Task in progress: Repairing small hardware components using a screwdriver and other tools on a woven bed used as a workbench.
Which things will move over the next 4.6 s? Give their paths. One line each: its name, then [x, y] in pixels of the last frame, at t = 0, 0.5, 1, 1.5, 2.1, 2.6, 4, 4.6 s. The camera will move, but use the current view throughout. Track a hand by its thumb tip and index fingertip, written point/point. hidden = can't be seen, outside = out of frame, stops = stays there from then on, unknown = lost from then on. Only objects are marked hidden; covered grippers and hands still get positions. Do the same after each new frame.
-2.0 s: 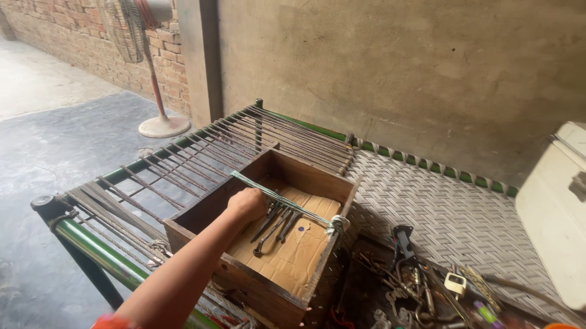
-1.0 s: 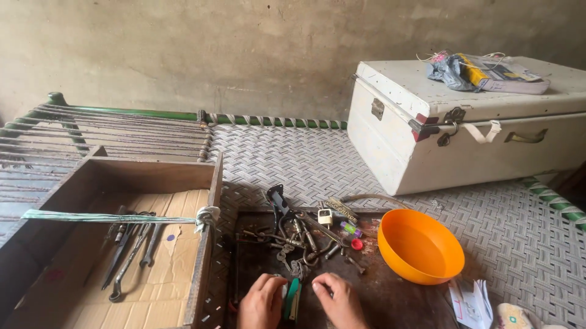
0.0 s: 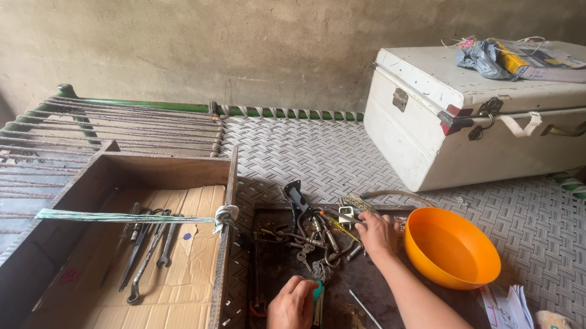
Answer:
yellow tester screwdriver with orange cap: [341, 228] [341, 228] [339, 229] [356, 247] [346, 263] [309, 273] [315, 280] [343, 244]
left hand: [310, 294]/[315, 286] [312, 295]/[316, 289] [309, 291]/[313, 286] [307, 288]/[311, 284] [313, 290]/[315, 287] [304, 281]/[281, 252] [309, 286]/[316, 277] [307, 288]/[310, 278]
right hand: [357, 227]/[361, 220] [351, 227]/[351, 225] [348, 239]/[350, 232] [353, 259]/[348, 249] [349, 274]/[345, 270] [324, 290]/[329, 282] [327, 282]/[324, 272] [357, 262]/[348, 249]

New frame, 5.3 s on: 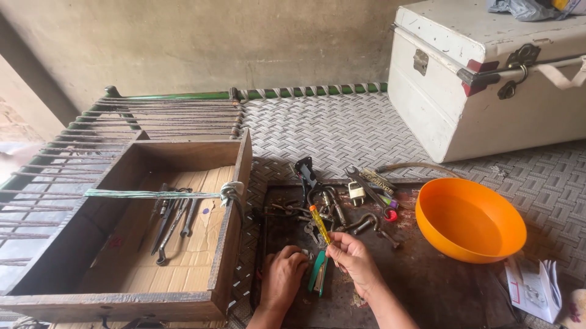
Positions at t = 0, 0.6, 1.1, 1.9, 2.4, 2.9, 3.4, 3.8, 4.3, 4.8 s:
yellow tester screwdriver with orange cap: [322, 228] [314, 237] [305, 247] [306, 249] [305, 250] [307, 251] stops
left hand: [306, 264]/[305, 259] [305, 261]/[305, 256] [287, 242]/[285, 234] [292, 247]/[292, 239] [291, 246]/[292, 240] [301, 252]/[301, 244] [295, 249]/[296, 242] [289, 244]/[290, 239] [285, 242]/[285, 237] [301, 253]/[303, 246]
right hand: [329, 246]/[325, 238] [326, 249]/[319, 239] [317, 253]/[311, 243] [317, 256]/[312, 246] [316, 256]/[312, 248] [316, 256]/[313, 249] [317, 256]/[312, 248] [317, 257]/[315, 248] [317, 256]/[315, 256] [317, 258]/[316, 254]

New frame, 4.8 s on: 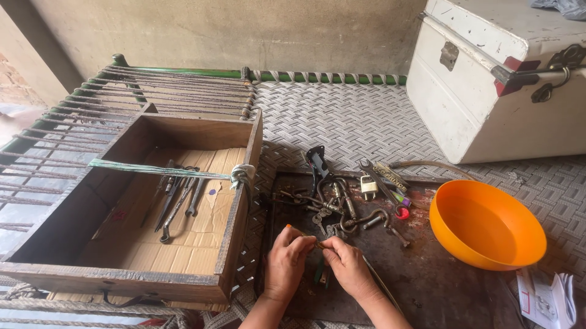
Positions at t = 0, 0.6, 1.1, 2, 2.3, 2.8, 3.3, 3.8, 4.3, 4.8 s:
yellow tester screwdriver with orange cap: [318, 244] [320, 246] [320, 246] [317, 242] [317, 245] [313, 234] [310, 239] [312, 237] [311, 233] [331, 243]
small grey-white scrap of cloth: hidden hidden hidden hidden hidden [290, 230] [282, 232] [314, 245] [306, 238] [321, 249]
left hand: [309, 244]/[312, 237] [312, 246]/[315, 240] [312, 245]/[313, 240] [299, 236]/[300, 232] [302, 238]/[302, 234] [284, 226]/[289, 219] [279, 226]/[287, 225] [306, 238]/[316, 225] [310, 241]/[315, 238] [323, 254]/[322, 249]
right hand: [324, 250]/[323, 246] [324, 250]/[324, 246] [324, 250]/[326, 246] [326, 247]/[328, 244] [325, 248]/[328, 244] [329, 243]/[330, 238] [326, 245]/[328, 239] [319, 247]/[320, 246] [322, 243]/[322, 238] [332, 236]/[329, 239]

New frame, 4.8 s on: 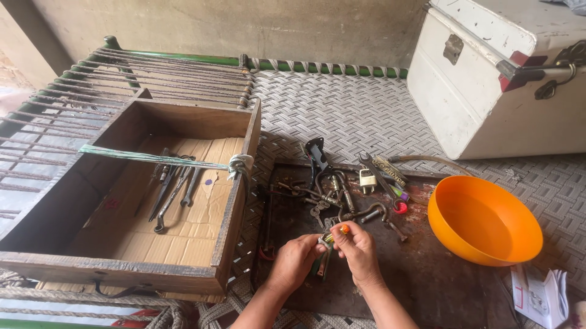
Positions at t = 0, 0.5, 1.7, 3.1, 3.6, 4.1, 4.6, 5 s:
yellow tester screwdriver with orange cap: [333, 236] [332, 236] [332, 235] [337, 234] [346, 213] [307, 223] [305, 232] [298, 233]
small grey-white scrap of cloth: [323, 241] [322, 243] [315, 239] [314, 239] [290, 219] [294, 215] [297, 220] [285, 216]
left hand: [325, 247]/[324, 242] [323, 249]/[327, 235] [316, 245]/[306, 246] [314, 242]/[305, 245] [292, 222]/[291, 213] [284, 220]/[291, 208] [296, 222]/[300, 222] [283, 217]/[289, 221]
right hand: [335, 229]/[331, 232] [337, 228]/[333, 232] [343, 226]/[343, 225] [353, 223]/[353, 225] [367, 223]/[361, 221] [325, 238]/[319, 228] [313, 248]/[314, 235] [309, 249]/[310, 236]

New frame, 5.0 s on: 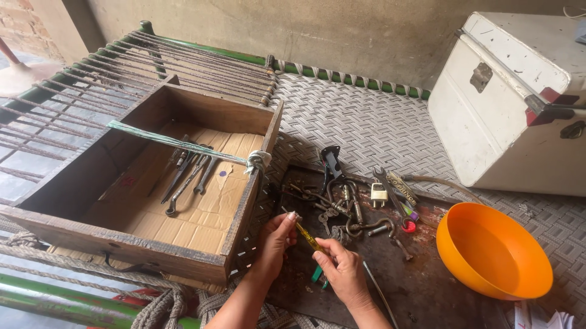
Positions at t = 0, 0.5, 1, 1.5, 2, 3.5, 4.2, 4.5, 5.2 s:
yellow tester screwdriver with orange cap: [306, 235] [311, 234] [306, 232] [307, 235] [311, 235] [311, 232] [342, 241] [357, 263] [351, 244]
small grey-white scrap of cloth: [295, 217] [307, 223] [278, 207] [293, 213] [306, 223] [298, 217] [309, 232] [332, 255] [324, 246]
left hand: [294, 217]/[298, 222] [306, 224]/[307, 233] [274, 209]/[282, 213] [291, 214]/[299, 220] [304, 223]/[309, 230] [299, 218]/[303, 227] [309, 233]/[312, 234] [328, 255]/[327, 249] [324, 252]/[325, 243]
right hand: [316, 252]/[317, 239] [318, 252]/[319, 241] [319, 252]/[317, 243] [316, 253]/[315, 243] [318, 251]/[316, 242] [320, 248]/[326, 237] [371, 250]/[366, 245] [393, 262]/[384, 258] [351, 262]/[342, 257]

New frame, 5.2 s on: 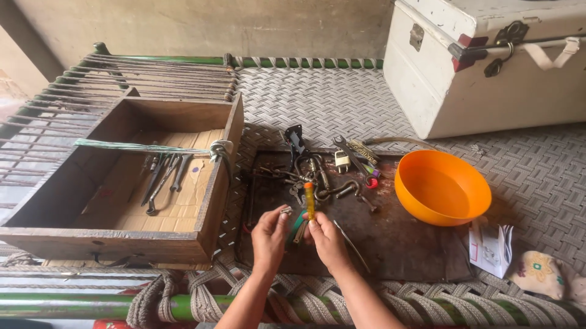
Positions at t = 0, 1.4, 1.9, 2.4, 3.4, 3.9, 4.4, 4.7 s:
yellow tester screwdriver with orange cap: [310, 206] [296, 225] [296, 225] [297, 226] [296, 226] [302, 224] [307, 221] [310, 221]
left hand: [286, 215]/[287, 209] [288, 220]/[287, 217] [287, 221]/[287, 217] [288, 221]/[288, 217] [287, 222]/[287, 217] [290, 224]/[291, 213] [295, 227]/[296, 216] [294, 225]/[295, 215]
right hand: [312, 220]/[305, 218] [305, 228]/[303, 221] [304, 228]/[302, 222] [303, 230]/[300, 222] [302, 229]/[301, 222] [317, 221]/[312, 220] [317, 216]/[314, 219] [325, 214]/[321, 218]

